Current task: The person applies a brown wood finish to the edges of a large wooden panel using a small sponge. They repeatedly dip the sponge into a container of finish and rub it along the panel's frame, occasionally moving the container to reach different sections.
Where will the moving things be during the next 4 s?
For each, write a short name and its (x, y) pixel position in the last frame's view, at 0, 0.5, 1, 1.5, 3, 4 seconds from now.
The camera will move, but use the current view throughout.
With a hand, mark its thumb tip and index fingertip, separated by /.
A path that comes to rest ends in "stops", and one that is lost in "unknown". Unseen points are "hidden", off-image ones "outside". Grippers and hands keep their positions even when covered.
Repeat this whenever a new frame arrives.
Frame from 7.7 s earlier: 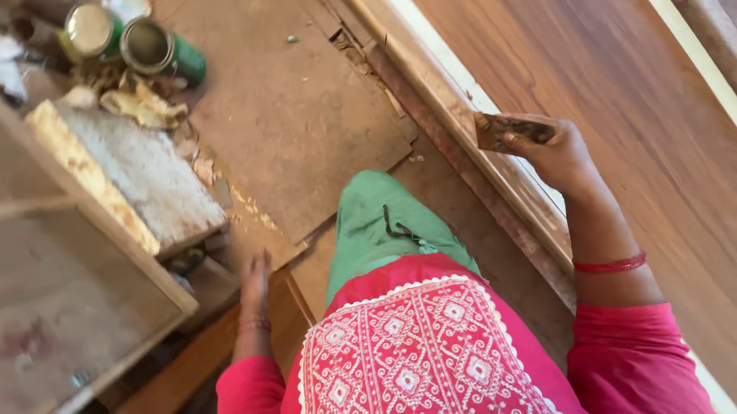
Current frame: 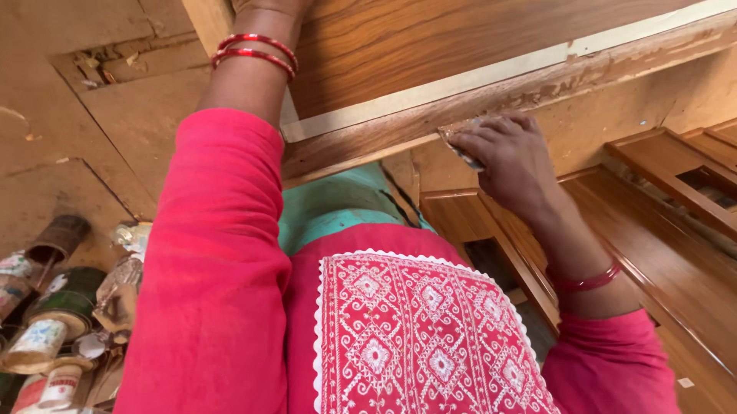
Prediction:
flat stained putty scraper: (463, 140) (536, 117) (494, 164) (467, 157) (441, 74) outside
right hand: (479, 156)/(456, 138) (542, 123)/(532, 108) (496, 168)/(502, 153) (463, 166)/(482, 148) (440, 88)/(458, 71) (428, 139)/(457, 110)

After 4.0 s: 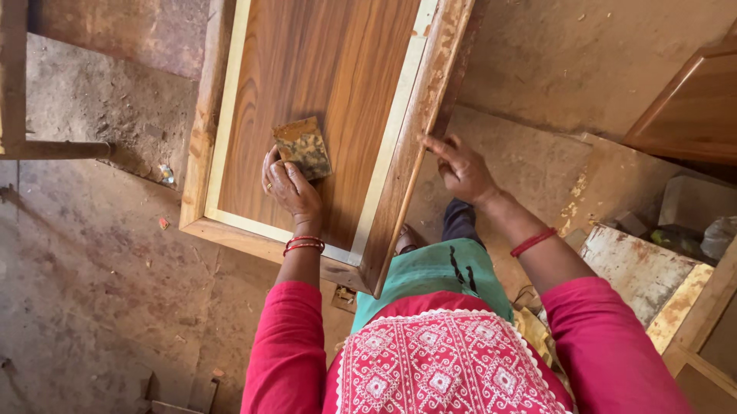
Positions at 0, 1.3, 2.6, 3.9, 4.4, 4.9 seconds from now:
flat stained putty scraper: (303, 149) (305, 148) (299, 149) (325, 109) (319, 109) (343, 115)
left hand: (288, 164)/(290, 158) (290, 161)/(291, 157) (285, 163)/(287, 160) (314, 127)/(318, 133) (309, 125)/(313, 122) (335, 125)/(328, 118)
right hand: (445, 164)/(421, 141) (436, 178)/(423, 152) (431, 168)/(431, 128) (403, 117)/(377, 95) unknown

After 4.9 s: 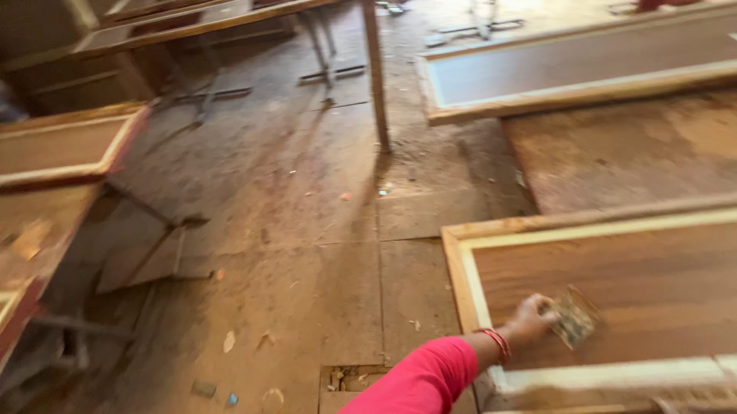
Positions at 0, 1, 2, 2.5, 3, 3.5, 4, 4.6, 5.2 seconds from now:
flat stained putty scraper: (572, 319) (599, 378) (562, 294) (563, 299) (563, 299) (553, 296) (549, 293) (545, 291) (541, 287)
left hand: (562, 314)/(558, 306) (583, 366)/(597, 359) (544, 296)/(540, 288) (546, 302)/(543, 294) (548, 301)/(546, 294) (537, 298)/(532, 288) (536, 295)/(533, 287) (531, 292)/(528, 283) (528, 289)/(526, 282)
right hand: (642, 410)/(639, 375) outside/(665, 388) outside outside outside/(648, 410) outside outside outside/(639, 411) outside/(631, 413)

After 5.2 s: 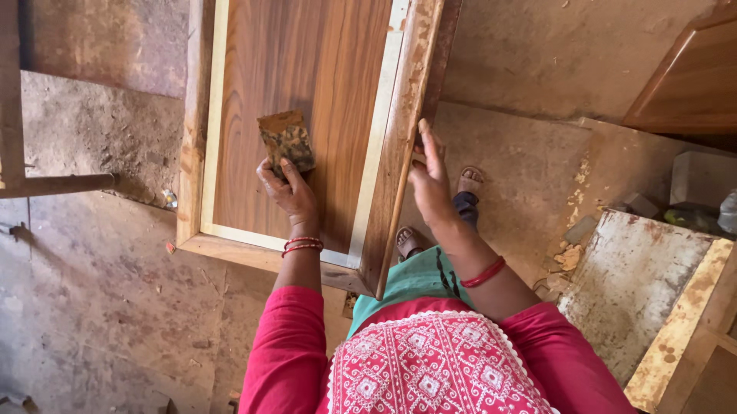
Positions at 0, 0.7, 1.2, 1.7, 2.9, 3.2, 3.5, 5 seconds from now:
left hand: (284, 160)/(277, 157) (284, 160)/(277, 157) (283, 160)/(276, 157) (276, 161)/(267, 156) (272, 162)/(263, 159) (271, 160)/(264, 158) (271, 160)/(264, 158) (268, 154)/(257, 158)
right hand: (413, 170)/(424, 124) (432, 170)/(417, 133) (410, 161)/(423, 122) (404, 168)/(416, 126) (417, 167)/(415, 124) (408, 174)/(414, 124) (408, 175)/(406, 135) (568, 142)/(557, 104)

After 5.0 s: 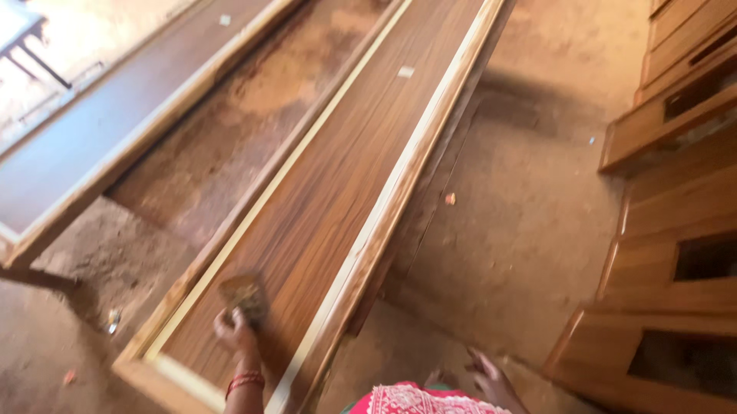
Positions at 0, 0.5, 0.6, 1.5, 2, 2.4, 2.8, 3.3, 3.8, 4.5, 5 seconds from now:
flat stained putty scraper: (244, 297) (449, 205) (484, 193) (537, 43) (510, 13) outside outside outside hidden hidden hidden
left hand: (235, 306)/(225, 306) (436, 217)/(435, 211) (469, 200)/(468, 195) (531, 53)/(530, 53) (513, 19)/(514, 20) outside outside outside outside outside unknown
right hand: (462, 366)/(457, 333) (529, 272)/(535, 235) (539, 232)/(547, 195) (554, 61)/(552, 44) (515, 19)/(508, 21) outside outside outside outside outside unknown

